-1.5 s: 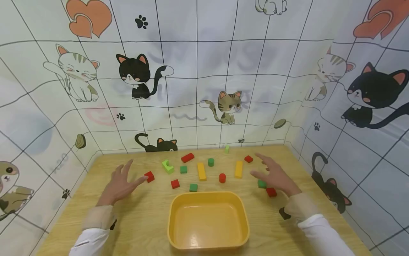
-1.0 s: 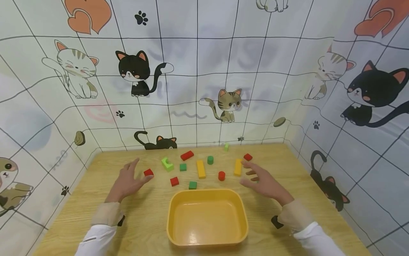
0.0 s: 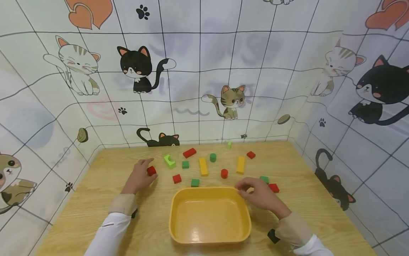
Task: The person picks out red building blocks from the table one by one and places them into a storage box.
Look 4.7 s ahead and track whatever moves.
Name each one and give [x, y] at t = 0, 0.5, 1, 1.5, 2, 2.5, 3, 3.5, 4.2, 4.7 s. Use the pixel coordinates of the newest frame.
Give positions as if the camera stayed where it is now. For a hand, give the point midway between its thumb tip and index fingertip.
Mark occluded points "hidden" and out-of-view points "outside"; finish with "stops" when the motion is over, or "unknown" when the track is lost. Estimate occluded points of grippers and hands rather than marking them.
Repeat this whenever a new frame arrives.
red cube block: [151, 171] [152, 170] [152, 169] [151, 168] [155, 164] [168, 161] [178, 168] [189, 183] [191, 203] [190, 207]
left hand: [157, 167] [157, 167] [157, 169] [157, 170] [162, 165] [176, 164] [186, 173] [195, 189] [197, 209] [194, 213]

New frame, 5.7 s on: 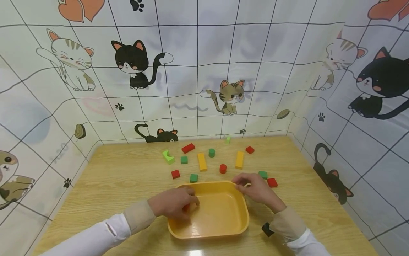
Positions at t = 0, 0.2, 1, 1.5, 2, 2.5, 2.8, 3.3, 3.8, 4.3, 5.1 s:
flat red square block: [176, 174] [176, 174] [176, 174] [176, 174] [176, 174] [176, 174] [176, 174] [175, 174] [174, 172] [171, 166] [175, 164]
left hand: [197, 214] [200, 214] [199, 183] [188, 164] [186, 166] [183, 173] [182, 175] [179, 176] [178, 175] [177, 169] [183, 169]

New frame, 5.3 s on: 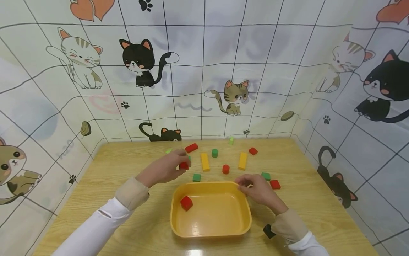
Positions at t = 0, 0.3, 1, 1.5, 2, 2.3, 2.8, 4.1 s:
flat red square block: [184, 166] [189, 174] [195, 197] [196, 213] [192, 223] [191, 225] hidden [188, 224]
left hand: [190, 171] [195, 181] [200, 203] [200, 217] [192, 226] [192, 228] [194, 229] [213, 190]

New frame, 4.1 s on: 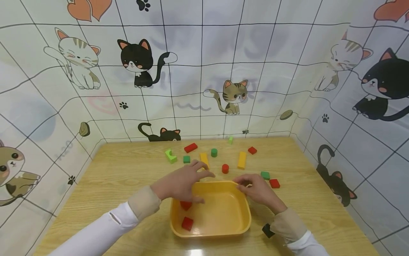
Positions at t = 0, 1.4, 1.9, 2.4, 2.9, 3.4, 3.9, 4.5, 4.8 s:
left hand: [212, 189] [200, 136] [199, 138] [199, 143] [198, 146] [197, 149] [197, 146] stops

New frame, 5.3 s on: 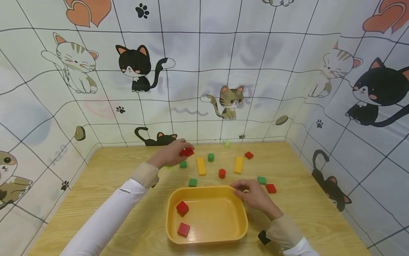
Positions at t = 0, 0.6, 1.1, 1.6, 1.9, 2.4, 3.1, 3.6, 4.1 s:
long red rectangular block: [187, 152] [195, 167] [202, 185] [204, 202] [202, 206] [203, 210] stops
left hand: [193, 154] [201, 170] [210, 188] [211, 205] [207, 210] [207, 213] [210, 213] [216, 197] [199, 177]

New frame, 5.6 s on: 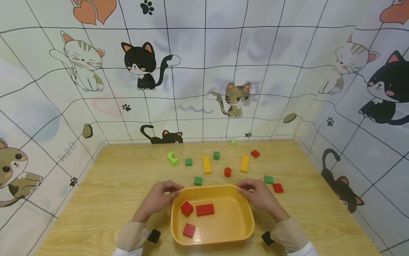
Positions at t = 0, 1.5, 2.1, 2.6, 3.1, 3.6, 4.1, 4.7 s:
flat red square block: [255, 154] [255, 154] [255, 154] [255, 154] [253, 152] [255, 151] [256, 148] [247, 148]
right hand: [239, 189] [251, 149] [254, 147] [255, 152] [256, 155] [257, 153] [257, 150] [248, 149]

